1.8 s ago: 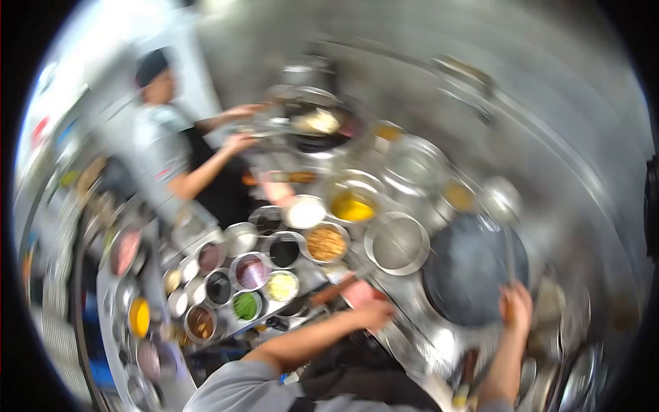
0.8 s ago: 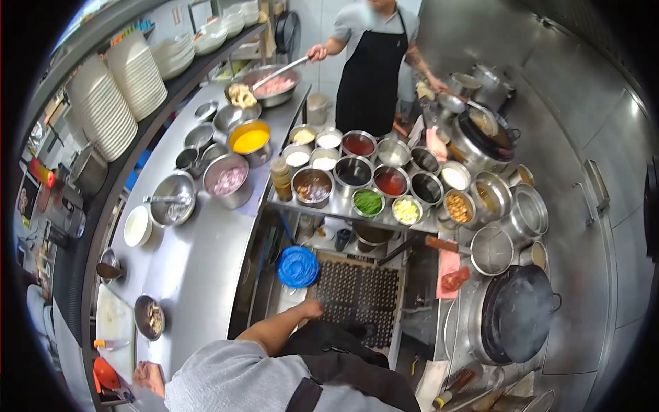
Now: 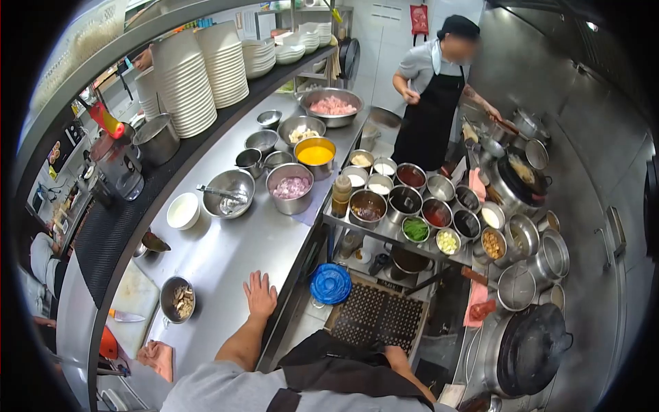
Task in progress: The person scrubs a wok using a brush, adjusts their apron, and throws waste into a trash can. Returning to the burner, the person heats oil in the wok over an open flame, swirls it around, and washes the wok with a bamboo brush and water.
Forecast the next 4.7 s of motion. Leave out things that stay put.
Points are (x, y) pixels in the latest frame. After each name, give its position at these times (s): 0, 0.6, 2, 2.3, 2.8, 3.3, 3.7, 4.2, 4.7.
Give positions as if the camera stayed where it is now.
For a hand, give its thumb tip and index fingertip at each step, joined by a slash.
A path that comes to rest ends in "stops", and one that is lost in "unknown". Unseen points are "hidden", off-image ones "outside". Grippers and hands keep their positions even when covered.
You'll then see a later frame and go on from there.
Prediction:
bamboo wok brush: outside outside outside outside outside outside outside outside (525, 391)
left hand: (273, 288)/(266, 274) (271, 284)/(263, 272) (211, 361)/(201, 356) (216, 358)/(202, 353) (215, 358)/(202, 352) (236, 342)/(230, 333) (302, 308)/(301, 303) (393, 331)/(390, 328) (485, 315)/(483, 305)
right hand: (384, 352)/(384, 349) (429, 330)/(428, 329) (305, 311)/(305, 308) (358, 340)/(358, 336) (362, 331)/(363, 328) (366, 335)/(367, 332) (450, 377)/(451, 373) outside (510, 399)/(511, 405)

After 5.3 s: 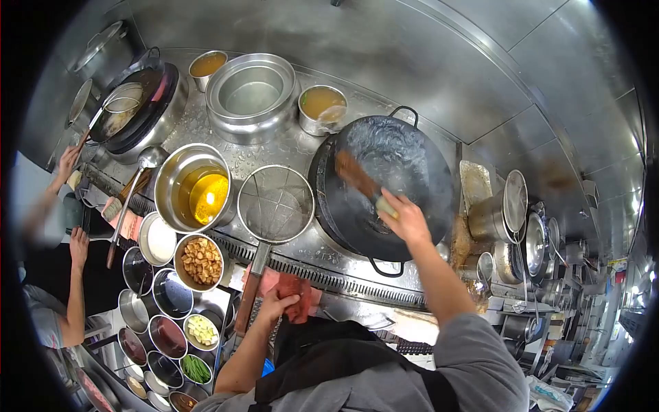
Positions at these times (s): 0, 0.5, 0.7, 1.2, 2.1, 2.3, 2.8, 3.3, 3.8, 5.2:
bamboo wok brush: (366, 185) (388, 158) (379, 167) (385, 139) (412, 168) (366, 178) (373, 150) (418, 164) (421, 211) (457, 216)
dark red rag: (295, 297) (297, 313) (294, 324) (298, 327) (285, 328) (274, 335) (257, 359) (268, 354) (265, 351) (375, 268)
left hand: (296, 298)/(293, 289) (302, 315)/(297, 304) (301, 323)/(294, 312) (306, 326)/(298, 315) (293, 331)/(284, 319) (284, 342)/(275, 331) (265, 364)/(256, 356) (274, 357)/(262, 350) (270, 353)/(259, 346) (383, 264)/(388, 260)
right hand: (383, 215)/(388, 192) (401, 183)/(409, 164) (403, 188)/(404, 166) (393, 171)/(400, 152) (428, 192)/(429, 180) (390, 207)/(392, 186) (389, 184)/(395, 164) (432, 188)/(434, 176) (439, 223)/(438, 207) (478, 254)/(480, 237)

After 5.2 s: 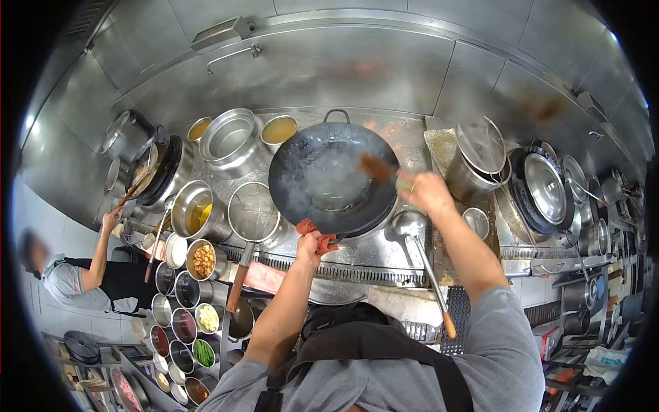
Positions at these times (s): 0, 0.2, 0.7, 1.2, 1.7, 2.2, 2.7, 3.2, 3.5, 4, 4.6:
black two-handled wok: (334, 179) (328, 188) (309, 187) (328, 169) (333, 168) (330, 176) (324, 168) stops
bamboo wok brush: (386, 172) (369, 224) (352, 246) (341, 231) (338, 230) (426, 69) (291, 183) (313, 141) (371, 155) (301, 186) (290, 186)
dark red rag: (317, 237) (290, 244) (245, 228) (256, 198) (263, 215) (292, 232) (312, 235) (311, 234) (312, 234) (309, 233) (274, 271)
left hand: (321, 231)/(327, 228) (294, 239)/(300, 234) (245, 230)/(249, 226) (252, 209)/(251, 200) (264, 229)/(260, 214) (295, 236)/(297, 231) (314, 233)/(310, 226) (314, 232)/(311, 227) (315, 232)/(313, 228) (312, 228)/(312, 228) (280, 276)/(269, 268)
right hand: (403, 195)/(401, 179) (389, 235)/(384, 219) (363, 273)/(359, 252) (354, 261)/(352, 239) (354, 258)/(353, 240) (428, 105)/(446, 93) (323, 204)/(322, 186) (321, 160)/(332, 148) (380, 169)/(379, 154) (334, 202)/(334, 189) (322, 209)/(319, 191)

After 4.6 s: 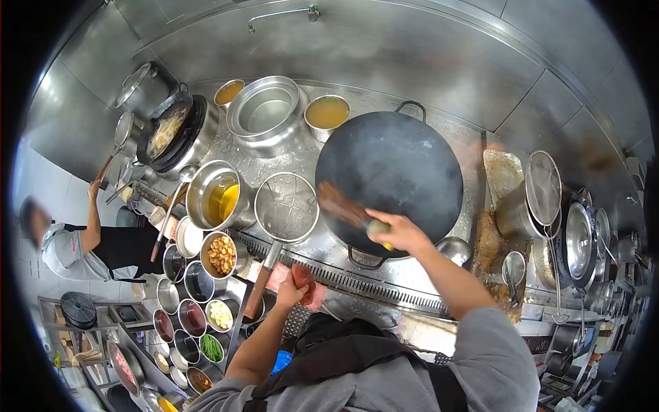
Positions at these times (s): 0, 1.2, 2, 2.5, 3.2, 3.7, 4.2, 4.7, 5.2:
black two-handled wok: (389, 183) (387, 186) (394, 187) (394, 187) (442, 260) (378, 197) (355, 203) (357, 201) (362, 197)
bamboo wok brush: (352, 213) (455, 121) (496, 227) (440, 301) stops
left hand: (308, 286)/(296, 274) (371, 272)/(370, 262) (381, 271)/(375, 267) (381, 271)/(374, 263) (404, 340)/(391, 334) (382, 286)/(375, 279) (376, 302)/(374, 294) (380, 299)/(378, 292) (384, 292)/(378, 285)
right hand: (379, 237)/(375, 211) (447, 158)/(465, 141) (495, 263)/(506, 245) (429, 329)/(442, 317) (419, 376)/(421, 375) (403, 386)/(407, 384) (406, 367)/(409, 366) stops

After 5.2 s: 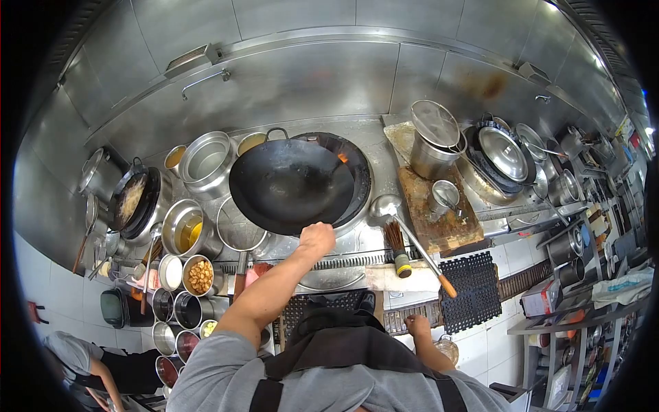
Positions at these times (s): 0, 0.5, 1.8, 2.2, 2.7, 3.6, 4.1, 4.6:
black two-handled wok: (292, 186) (312, 177) stops
long steel ladle with wooden grip: (413, 240) (413, 240) (381, 138) (303, 148) (483, 154) (499, 169) (472, 147) (461, 145)
mesh strainer with wire handle: (436, 126) (436, 126) (436, 126) (436, 126) (436, 126) (433, 120) (296, 136) (244, 161)
left hand: (330, 236)/(325, 236) (319, 229)/(310, 229) (295, 234)/(293, 230) (265, 258)/(264, 256) (357, 218)/(357, 217) (451, 151)/(454, 151) (342, 227)/(338, 216) (300, 248)/(295, 238)
right hand: (405, 320)/(407, 319) (412, 313)/(414, 311) (385, 210)/(389, 206) (323, 209)/(324, 203) (462, 234)/(465, 228) (514, 231)/(516, 225) (508, 168)/(503, 161) (483, 139)/(487, 137)

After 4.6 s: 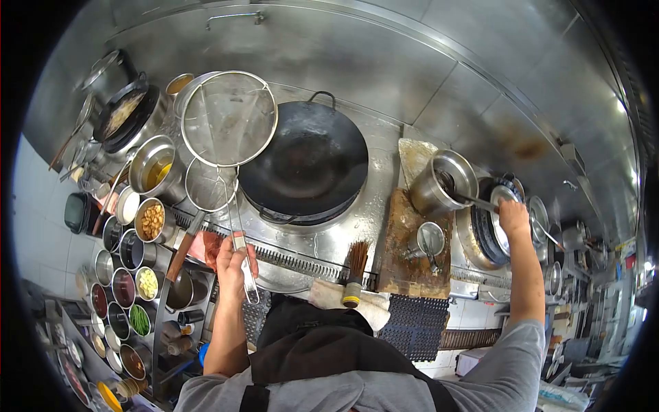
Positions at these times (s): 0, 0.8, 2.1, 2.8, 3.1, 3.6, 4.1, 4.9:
long steel ladle with wooden grip: (472, 200) (483, 195) (407, 175) (466, 223) (465, 216) (479, 236) (474, 280) (418, 278)
mesh strainer with wire handle: (230, 121) (256, 110) (250, 123) (415, 180) (422, 160) (424, 124) (468, 174) (472, 178)
left hand: (244, 248)/(243, 234) (234, 221)/(238, 208) (236, 240)/(239, 226) (397, 258)/(396, 246) (402, 240)/(401, 229) (405, 221)/(405, 208) (438, 224)/(438, 227) (460, 270)/(459, 248)
right hand: (498, 208)/(502, 208) (522, 236)/(529, 227) (416, 258)/(422, 249) (439, 253)/(439, 251) (436, 246)/(435, 245) (453, 281)/(462, 271) (439, 342)/(452, 330) (419, 347)/(428, 332)

